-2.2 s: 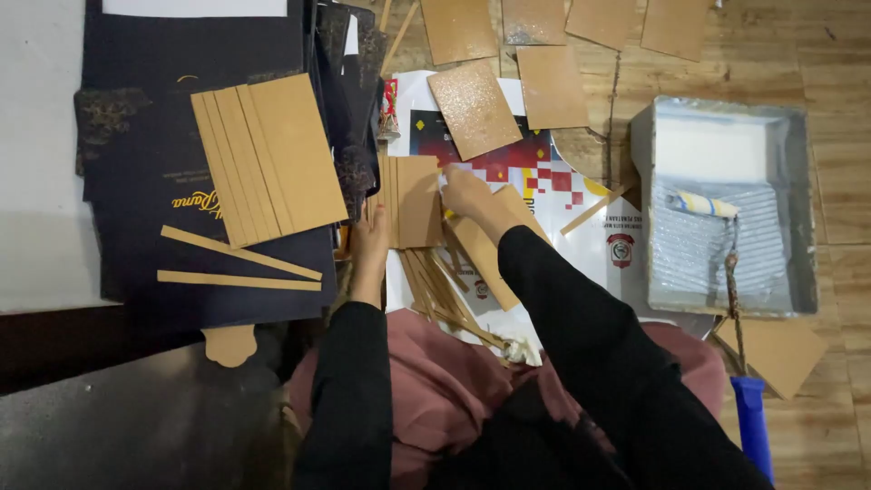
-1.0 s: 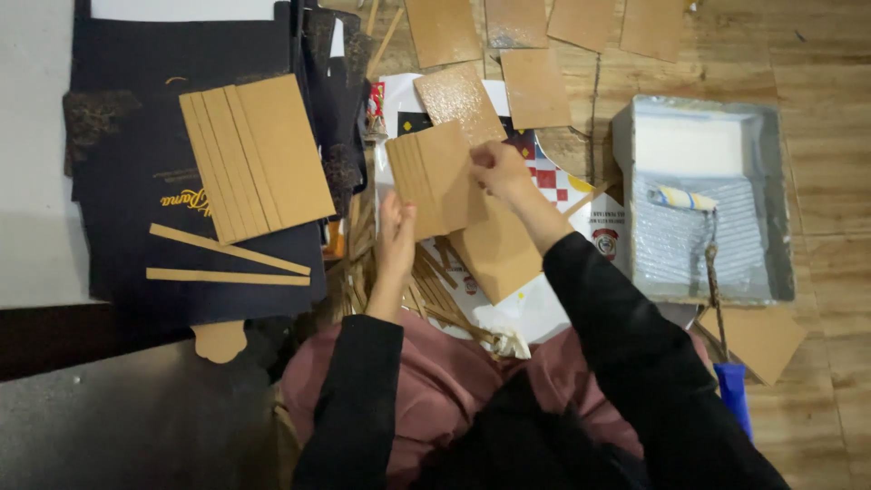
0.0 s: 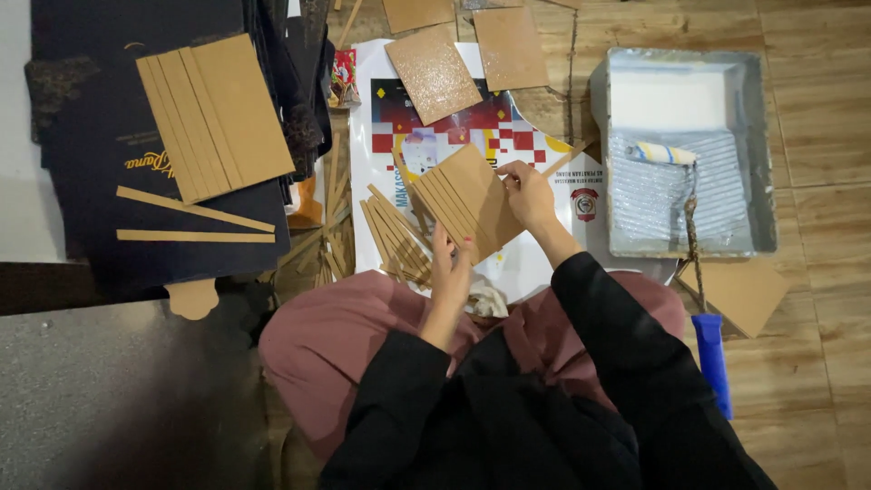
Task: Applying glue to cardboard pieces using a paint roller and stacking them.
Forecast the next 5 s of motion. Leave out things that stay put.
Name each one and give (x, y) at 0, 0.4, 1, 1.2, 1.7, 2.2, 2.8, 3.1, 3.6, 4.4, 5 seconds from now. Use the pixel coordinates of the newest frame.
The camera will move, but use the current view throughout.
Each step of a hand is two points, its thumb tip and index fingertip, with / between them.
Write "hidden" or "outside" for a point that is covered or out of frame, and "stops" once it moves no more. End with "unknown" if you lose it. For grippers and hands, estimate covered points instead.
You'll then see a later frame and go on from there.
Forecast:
left hand: (468, 238)/(436, 222) (468, 249)/(427, 216) (482, 268)/(432, 203) (481, 265)/(432, 202) (480, 266)/(433, 203) stops
right hand: (512, 182)/(500, 172) (497, 240)/(499, 217) (497, 250)/(491, 223) (496, 250)/(490, 222) (498, 254)/(490, 219) (504, 243)/(503, 209) (496, 236)/(498, 224) (494, 235)/(491, 227) (492, 232)/(492, 227) (497, 233)/(496, 220) (499, 251)/(494, 227)

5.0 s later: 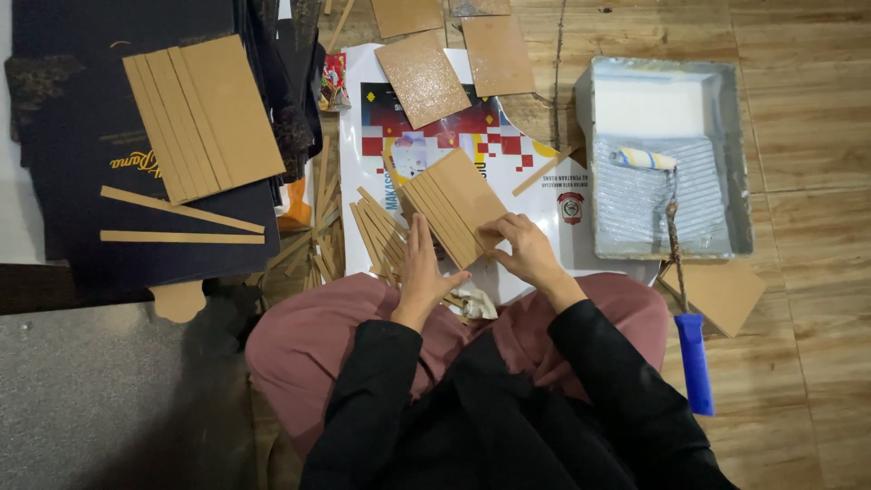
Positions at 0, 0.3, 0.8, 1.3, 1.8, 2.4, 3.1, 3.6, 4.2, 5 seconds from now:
paint roller with blue handle: (675, 249) (675, 249) (678, 252) (697, 253) (684, 282) (670, 256) (555, 283) (531, 265) (545, 279) (536, 272)
left hand: (472, 273)/(419, 210) (472, 272)/(419, 211) (472, 270)/(421, 211) (466, 270)/(414, 220) (467, 269)/(418, 221) (456, 255)/(435, 249) (497, 305)/(503, 256) (501, 308)/(497, 252) stops
right hand: (489, 253)/(484, 230) (488, 257)/(483, 230) (671, 262)/(696, 248) (706, 287)/(702, 246) (713, 327)/(697, 288) (692, 299)/(681, 263) (595, 328)/(571, 292) (566, 305)/(541, 267) (586, 327)/(556, 283) (577, 317)/(541, 274)

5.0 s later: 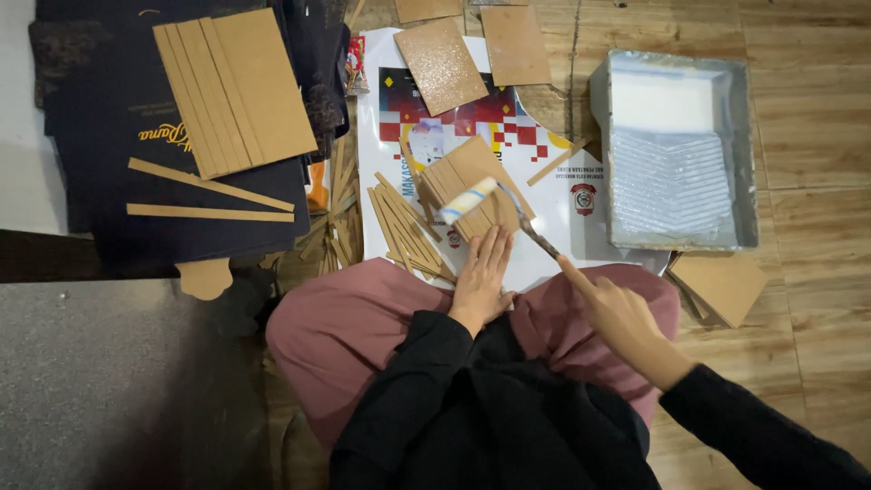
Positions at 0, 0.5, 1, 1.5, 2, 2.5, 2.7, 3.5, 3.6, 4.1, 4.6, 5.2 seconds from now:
cardboard piece with thin strips: (475, 189) (475, 189) (475, 189) (475, 189) (475, 189) (475, 189) (475, 189) (473, 193) (474, 193) (477, 198) (476, 188) (406, 7)
paint roller with blue handle: (554, 253) (553, 255) (578, 289) (578, 295) (602, 311) (721, 255) (704, 257) stops
left hand: (515, 295)/(512, 237) (514, 295)/(511, 238) (491, 282)/(490, 287) (396, 224)/(419, 223) (395, 226)/(416, 225) (430, 224)/(435, 217) (435, 224)/(438, 218) (446, 227)/(446, 224) (446, 226)/(448, 223) (451, 232)/(446, 227) (424, 196)/(422, 202) (388, 185)/(353, 161)
right hand: (592, 298)/(559, 255) (586, 302)/(563, 262) (611, 342)/(589, 304) (618, 350)/(593, 312) (646, 370)/(621, 322) (735, 280)/(737, 265) (718, 281)/(722, 268) (534, 217)/(531, 208) (534, 217)/(532, 207) (531, 228)/(531, 221) (530, 217)/(528, 212) (445, 40)/(451, 36)

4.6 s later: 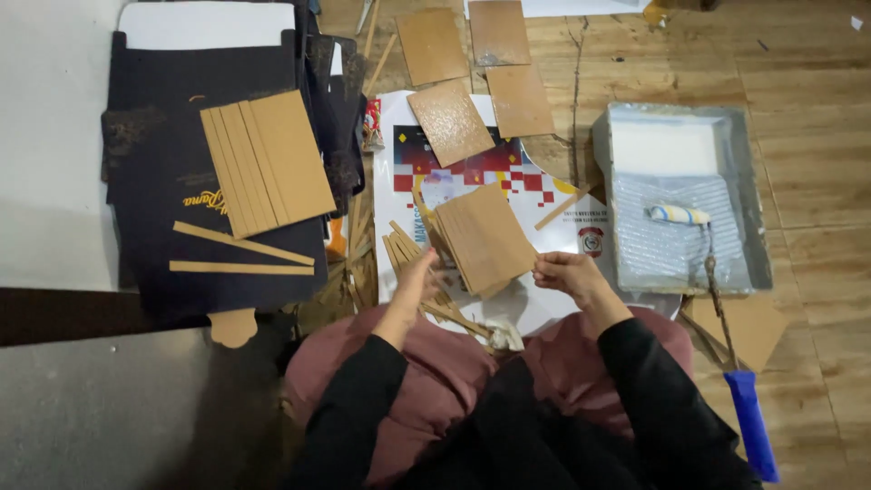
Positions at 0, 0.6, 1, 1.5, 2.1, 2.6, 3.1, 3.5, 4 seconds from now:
cardboard piece with thin strips: (486, 238) (419, 73) (374, 33) (358, 28) stops
paint roller with blue handle: (717, 304) (717, 304) (717, 304) (717, 304) (716, 304) (715, 305) (720, 314) (730, 318) (733, 325)
left hand: (435, 250)/(435, 253) (403, 236)/(370, 214) (407, 222)/(378, 219) (404, 217)/(375, 216) (391, 235)/(358, 211) (403, 264)/(386, 238) (428, 293)/(417, 307) (430, 301)/(427, 320) (452, 298)/(444, 312)
right hand: (538, 267)/(537, 261) (455, 102)/(461, 98) (405, 66)/(409, 55) (409, 53)/(410, 47) (650, 191)/(641, 183) (720, 321)/(728, 309) (703, 328)/(720, 316) (723, 329)/(720, 300) (733, 327)/(743, 302)

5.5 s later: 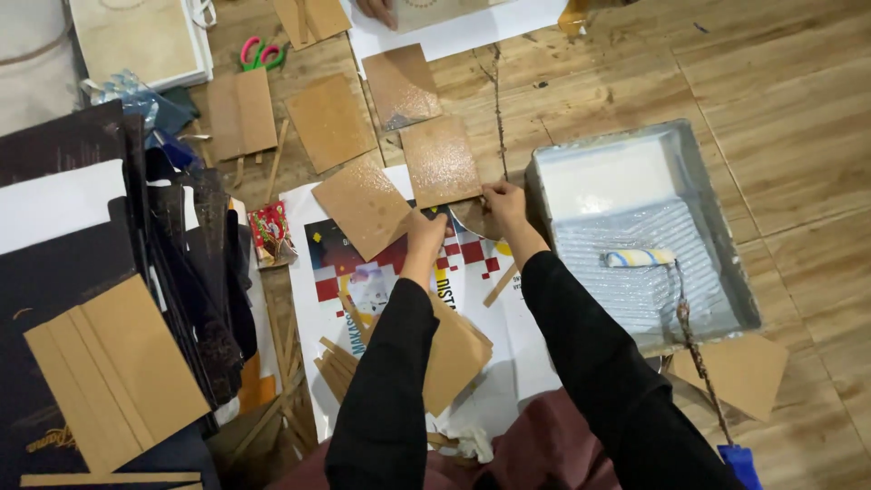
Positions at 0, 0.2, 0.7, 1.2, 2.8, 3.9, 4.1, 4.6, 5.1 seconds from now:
paint roller with blue handle: (698, 361) (698, 361) (698, 361) (698, 361) (698, 361) outside outside (661, 431) outside
glossy glued cardboard rectangle: (441, 162) (437, 162) (490, 71) (483, 59) stops
left hand: (447, 214)/(431, 206) (443, 226)/(424, 219) (416, 254)/(396, 237) (371, 263)/(354, 254) (361, 320)/(342, 293) (348, 420)/(345, 414) (361, 421)/(352, 420) (359, 406)/(355, 407) (359, 413)/(359, 412)
right hand: (485, 191)/(485, 186) (486, 186)/(487, 185) (538, 109)/(538, 105) (483, 164)/(475, 152) (673, 121)/(671, 109) (692, 410)/(691, 366) (717, 419)/(700, 370) (647, 329)/(627, 290) (678, 404)/(649, 354)

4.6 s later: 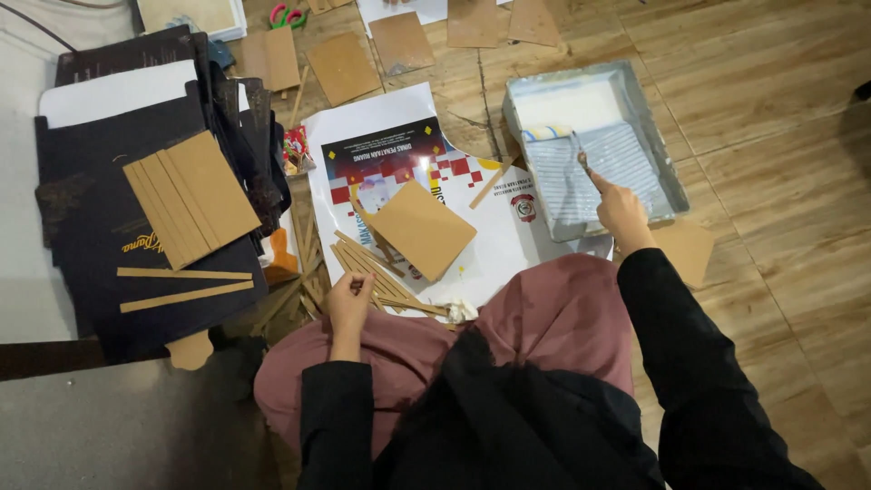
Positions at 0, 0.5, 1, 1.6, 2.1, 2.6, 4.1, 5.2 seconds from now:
paint roller with blue handle: (599, 185) (608, 219) (640, 267) (593, 184) (680, 245) (664, 178) (666, 186) (614, 252)
left hand: (374, 278)/(370, 281) (374, 278)/(374, 280) (380, 278)/(381, 283) (381, 283)/(380, 282) (384, 280)/(389, 283) (378, 285)/(384, 287) (382, 284)/(386, 285) (393, 283)/(390, 285)
right hand: (607, 201)/(591, 174) (630, 244)/(607, 211) (687, 297)/(647, 262) (605, 201)/(589, 176) (712, 294)/(677, 252) (675, 207)/(649, 173) (682, 238)/(659, 201) (652, 282)/(629, 252)

